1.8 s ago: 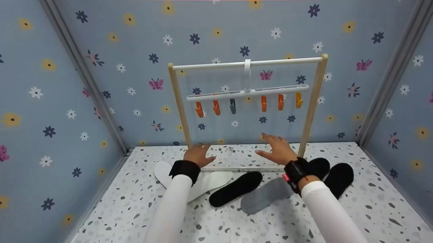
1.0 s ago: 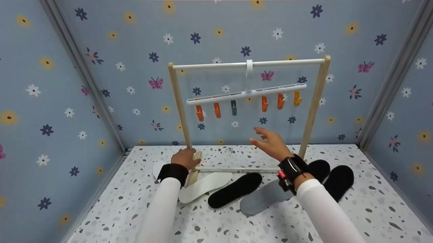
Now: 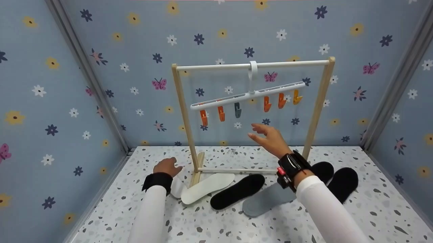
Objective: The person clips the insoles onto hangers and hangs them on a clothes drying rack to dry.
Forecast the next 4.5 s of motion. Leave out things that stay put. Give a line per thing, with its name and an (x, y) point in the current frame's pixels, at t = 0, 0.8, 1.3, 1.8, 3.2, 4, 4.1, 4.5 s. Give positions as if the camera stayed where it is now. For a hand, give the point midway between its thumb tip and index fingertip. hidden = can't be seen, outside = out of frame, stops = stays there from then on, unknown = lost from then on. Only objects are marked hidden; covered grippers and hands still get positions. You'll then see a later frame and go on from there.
white insole: (177, 187) (177, 187) (177, 187) (177, 187) (171, 165) (173, 157) (173, 154) (170, 148)
left hand: (174, 162) (163, 173) (160, 177) (157, 179) (158, 177) (161, 165) (161, 163) (162, 158)
right hand: (245, 127) (241, 121) (239, 115) (237, 110) (236, 106) stops

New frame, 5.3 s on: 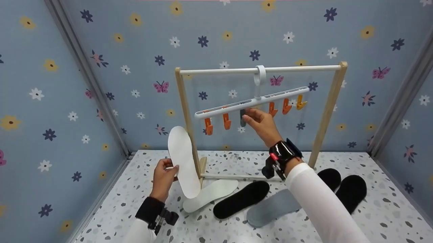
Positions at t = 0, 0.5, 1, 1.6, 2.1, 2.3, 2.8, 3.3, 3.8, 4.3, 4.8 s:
white insole: (184, 162) (195, 164) (209, 169) (227, 169) (233, 170) (235, 171) (238, 168) (238, 168) (238, 167) (239, 165) (241, 163)
left hand: (172, 160) (183, 163) (197, 165) (214, 166) (220, 167) (222, 167) (225, 165) (225, 165) (226, 164) (226, 163) (228, 161)

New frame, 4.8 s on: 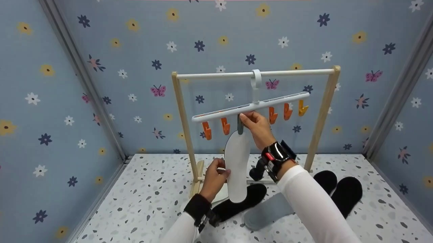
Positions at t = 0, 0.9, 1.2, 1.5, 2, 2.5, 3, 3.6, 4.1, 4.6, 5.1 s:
white insole: (237, 166) (238, 163) (238, 162) (238, 161) (235, 160) (238, 154) stops
left hand: (225, 164) (227, 161) (226, 161) (226, 162) (222, 163) (217, 163) (215, 165) (212, 166) (208, 167) (204, 169) (202, 171)

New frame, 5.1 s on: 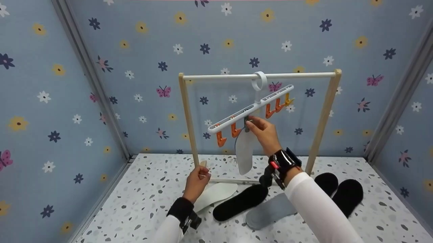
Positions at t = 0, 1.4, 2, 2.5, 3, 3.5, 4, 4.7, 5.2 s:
off-white insole: (213, 196) (213, 196) (213, 196) (213, 196) (213, 196) (219, 192) (219, 193) (218, 202) (210, 204)
left hand: (205, 170) (201, 173) (207, 180) (206, 185) (205, 191) (202, 188) (201, 189) (199, 195) (194, 196)
right hand: (243, 116) (250, 125) (239, 129) (233, 125) (234, 122) (231, 122) stops

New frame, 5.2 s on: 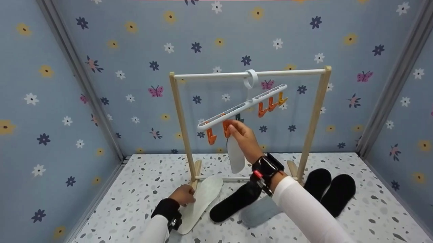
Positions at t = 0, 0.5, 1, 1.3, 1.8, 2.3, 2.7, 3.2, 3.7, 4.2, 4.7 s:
off-white insole: (200, 204) (202, 192) (212, 181) (216, 177) (221, 172) (222, 171) (221, 171) (223, 170) (222, 169) stops
left hand: (189, 196) (190, 188) (199, 180) (204, 178) (210, 174) (211, 173) (210, 173) (211, 173) (211, 172) (211, 170) (211, 168)

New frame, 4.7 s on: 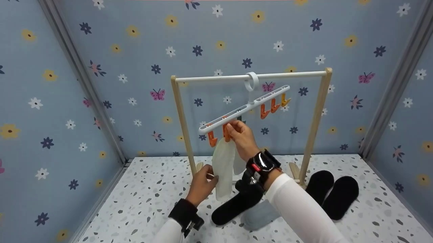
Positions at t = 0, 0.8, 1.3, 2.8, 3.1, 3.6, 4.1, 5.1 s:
off-white insole: (224, 169) (224, 167) (224, 167) (225, 160) stops
left hand: (213, 171) (213, 169) (214, 169) (210, 175) (211, 176) (214, 179) (220, 185) (225, 190)
right hand: (222, 121) (221, 122) (221, 122) (221, 122) (222, 122) (223, 123) (225, 125) (229, 128)

